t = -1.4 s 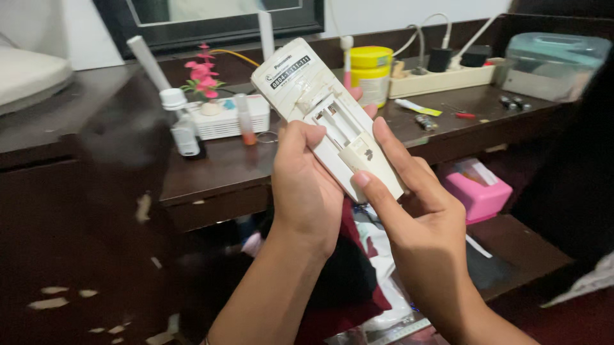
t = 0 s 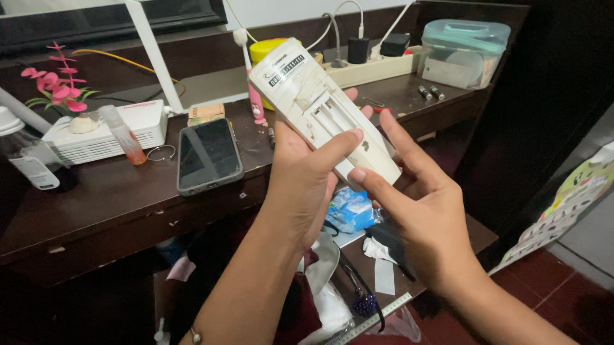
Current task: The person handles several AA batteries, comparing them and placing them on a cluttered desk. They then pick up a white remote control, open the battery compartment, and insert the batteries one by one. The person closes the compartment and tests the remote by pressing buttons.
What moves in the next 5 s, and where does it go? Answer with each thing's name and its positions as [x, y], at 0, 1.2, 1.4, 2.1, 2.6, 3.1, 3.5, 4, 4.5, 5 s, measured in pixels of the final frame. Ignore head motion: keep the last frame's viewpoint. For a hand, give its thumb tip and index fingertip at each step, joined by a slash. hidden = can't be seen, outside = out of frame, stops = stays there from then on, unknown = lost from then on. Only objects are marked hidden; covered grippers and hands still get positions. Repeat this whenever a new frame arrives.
white Panasonic remote control: [323, 115] [298, 125] [287, 128] [293, 141] [299, 141] [299, 131] [301, 133] [303, 133] [308, 133] [319, 129]
white battery cover: [370, 157] [331, 143] [336, 134] [377, 111] [360, 115] hidden hidden hidden hidden hidden
black and silver battery: [336, 119] [336, 119] [336, 119] [336, 119] [336, 119] [334, 118] [335, 119] [335, 126] [348, 109] [357, 111]
left hand: [357, 134]/[324, 85] [310, 127]/[289, 105] [299, 128]/[280, 111] [291, 138]/[284, 122] [293, 138]/[292, 122] [298, 140]/[293, 106] [299, 143]/[292, 105] [301, 141]/[298, 106] [305, 140]/[301, 106] [315, 137]/[315, 103]
right hand: [360, 178]/[382, 118] [344, 175]/[348, 138] [351, 159]/[348, 137] [398, 107]/[395, 112] [378, 111]/[373, 115] [346, 136]/[344, 120] [339, 136]/[348, 121] [332, 136]/[346, 131] [353, 124]/[363, 114] [362, 127]/[362, 113]

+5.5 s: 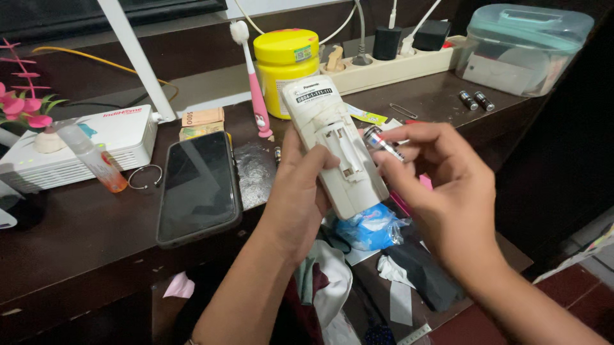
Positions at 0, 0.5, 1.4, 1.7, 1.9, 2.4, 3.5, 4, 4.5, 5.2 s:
white Panasonic remote control: [335, 146] [333, 147] [343, 148] [346, 147] [351, 150] [330, 147] [322, 148] [332, 146] [341, 148] [358, 144]
white battery cover: [391, 127] [391, 127] [391, 127] [391, 127] [391, 127] [397, 139] hidden hidden hidden [408, 141]
black and silver battery: [385, 146] [370, 165] [360, 154] [362, 151] [365, 152] [346, 152] [334, 154] [346, 152] [359, 158] [378, 154]
black and gold alkaline battery: [366, 132] [366, 132] [366, 132] [366, 132] [366, 132] [366, 132] [378, 119] [392, 130] [388, 146] [417, 125]
left hand: [332, 161]/[327, 112] [349, 155]/[334, 114] [364, 157]/[344, 124] [371, 163]/[348, 120] [371, 165]/[351, 121] [351, 162]/[325, 114] [309, 150]/[316, 109] [307, 136]/[332, 107] [321, 139]/[345, 108] [334, 136]/[368, 105]
right hand: [382, 162]/[390, 137] [363, 180]/[371, 153] [377, 177]/[382, 145] [384, 176]/[382, 156] [382, 176]/[381, 155] [399, 131]/[396, 125] [390, 132]/[386, 127] [396, 147]/[394, 134] [396, 144]/[384, 123] [421, 125]/[421, 110]

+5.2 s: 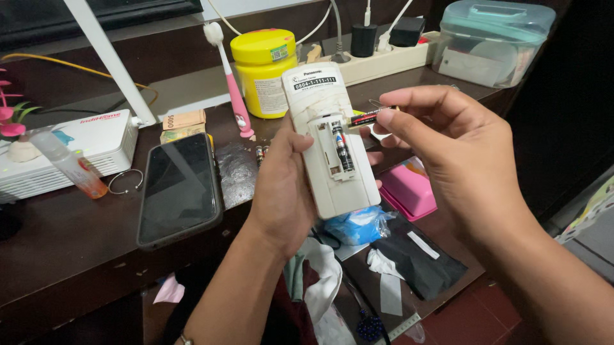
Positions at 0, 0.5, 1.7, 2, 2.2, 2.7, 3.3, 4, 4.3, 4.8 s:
white Panasonic remote control: [331, 140] [333, 136] [331, 154] [344, 146] [353, 142] [387, 129] [389, 151] [552, 151] outside hidden
black and silver battery: [342, 148] [345, 146] [340, 139] [360, 152] hidden hidden hidden hidden hidden hidden
black and gold alkaline battery: [371, 117] [374, 123] [329, 169] [345, 155] hidden hidden hidden hidden hidden hidden
left hand: [307, 133]/[339, 102] [311, 132]/[337, 96] [317, 152]/[320, 107] [336, 150]/[326, 93] [362, 160]/[316, 109] [386, 186]/[329, 99] [376, 150]/[356, 101] [513, 157]/[563, 67] outside unknown
right hand: [388, 119]/[388, 104] [391, 130]/[392, 107] [338, 169]/[320, 140] [371, 143]/[373, 107] [373, 144]/[364, 120] [417, 129]/[381, 123] [427, 136]/[390, 132] outside/[543, 111] outside unknown

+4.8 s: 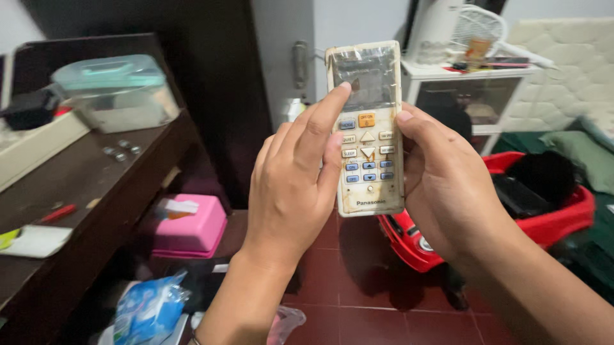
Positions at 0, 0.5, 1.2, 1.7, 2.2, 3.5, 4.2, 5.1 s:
white Panasonic remote control: [366, 129] [463, 180] outside outside [519, 193] [311, 70] [183, 92] [150, 103]
black and silver battery: hidden hidden hidden hidden hidden hidden [196, 90] [154, 101]
black and gold alkaline battery: hidden hidden hidden hidden hidden hidden [189, 96] [144, 104]
left hand: [337, 135]/[339, 89] [434, 188]/[448, 148] outside outside [487, 199]/[527, 140] [307, 77]/[294, 48] [151, 85]/[187, 71] [148, 106]/[144, 85]
right hand: [404, 111]/[367, 103] [505, 162]/[463, 155] outside outside [563, 179]/[512, 170] [330, 59]/[315, 57] [199, 103]/[190, 70] [175, 100]/[159, 77]

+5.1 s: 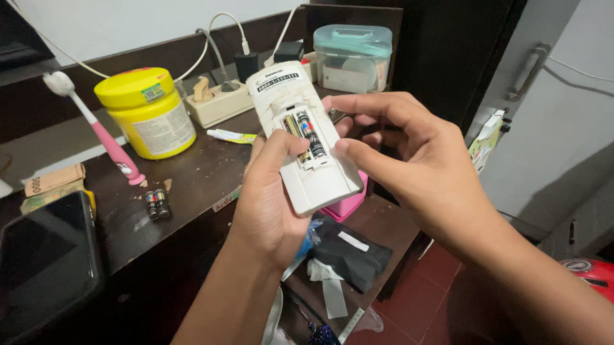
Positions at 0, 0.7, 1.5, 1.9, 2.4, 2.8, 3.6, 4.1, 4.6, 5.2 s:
white Panasonic remote control: [305, 137] [323, 131] [344, 118] [346, 113] [341, 120] [356, 113] [331, 122] [204, 156] [186, 168] [265, 133]
black and silver battery: [311, 135] [335, 122] [360, 108] [366, 103] [369, 107] [380, 100] [374, 90] [250, 144] [232, 156] [233, 151]
black and gold alkaline battery: [296, 137] [324, 126] [346, 113] [349, 107] [343, 112] [355, 104] [332, 120] [205, 158] [188, 173] [273, 139]
left hand: [301, 144]/[307, 107] [337, 130]/[312, 114] [359, 117]/[333, 106] [364, 110]/[337, 100] [354, 114]/[335, 105] [367, 105]/[349, 96] [337, 117]/[318, 105] [202, 154]/[188, 139] [184, 176]/[171, 151] [284, 149]/[237, 101]
right hand: [344, 150]/[334, 106] [353, 152]/[346, 133] [377, 139]/[374, 122] [381, 129]/[384, 117] [379, 136]/[375, 115] [389, 122]/[385, 111] [393, 108]/[390, 105] [261, 153]/[261, 142] [246, 166]/[250, 152] [280, 123]/[267, 115]

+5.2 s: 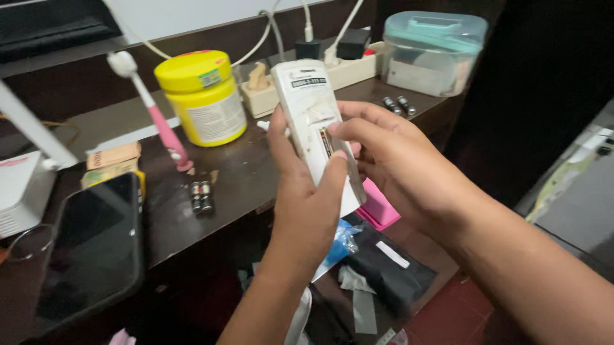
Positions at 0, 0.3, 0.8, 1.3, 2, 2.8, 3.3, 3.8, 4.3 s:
white Panasonic remote control: [319, 137] [355, 133] [383, 134] [386, 137] [363, 129] [349, 146] [417, 147] stops
black and gold alkaline battery: [327, 145] [366, 152] [390, 160] [395, 159] [373, 154] [377, 139] [436, 167] [474, 156] [479, 161]
left hand: [339, 157]/[290, 98] [375, 173]/[327, 90] [393, 169]/[359, 90] [403, 169]/[364, 86] [390, 152]/[336, 78] [358, 155]/[315, 101] [425, 196]/[368, 99] [421, 183]/[416, 114] [427, 191]/[432, 134]
right hand: [338, 127]/[319, 115] [372, 132]/[354, 134] [391, 144]/[382, 137] [392, 143]/[390, 135] [376, 145]/[385, 135] [398, 128]/[386, 118] [447, 145]/[432, 145] [469, 116]/[466, 145] [470, 125]/[469, 151]

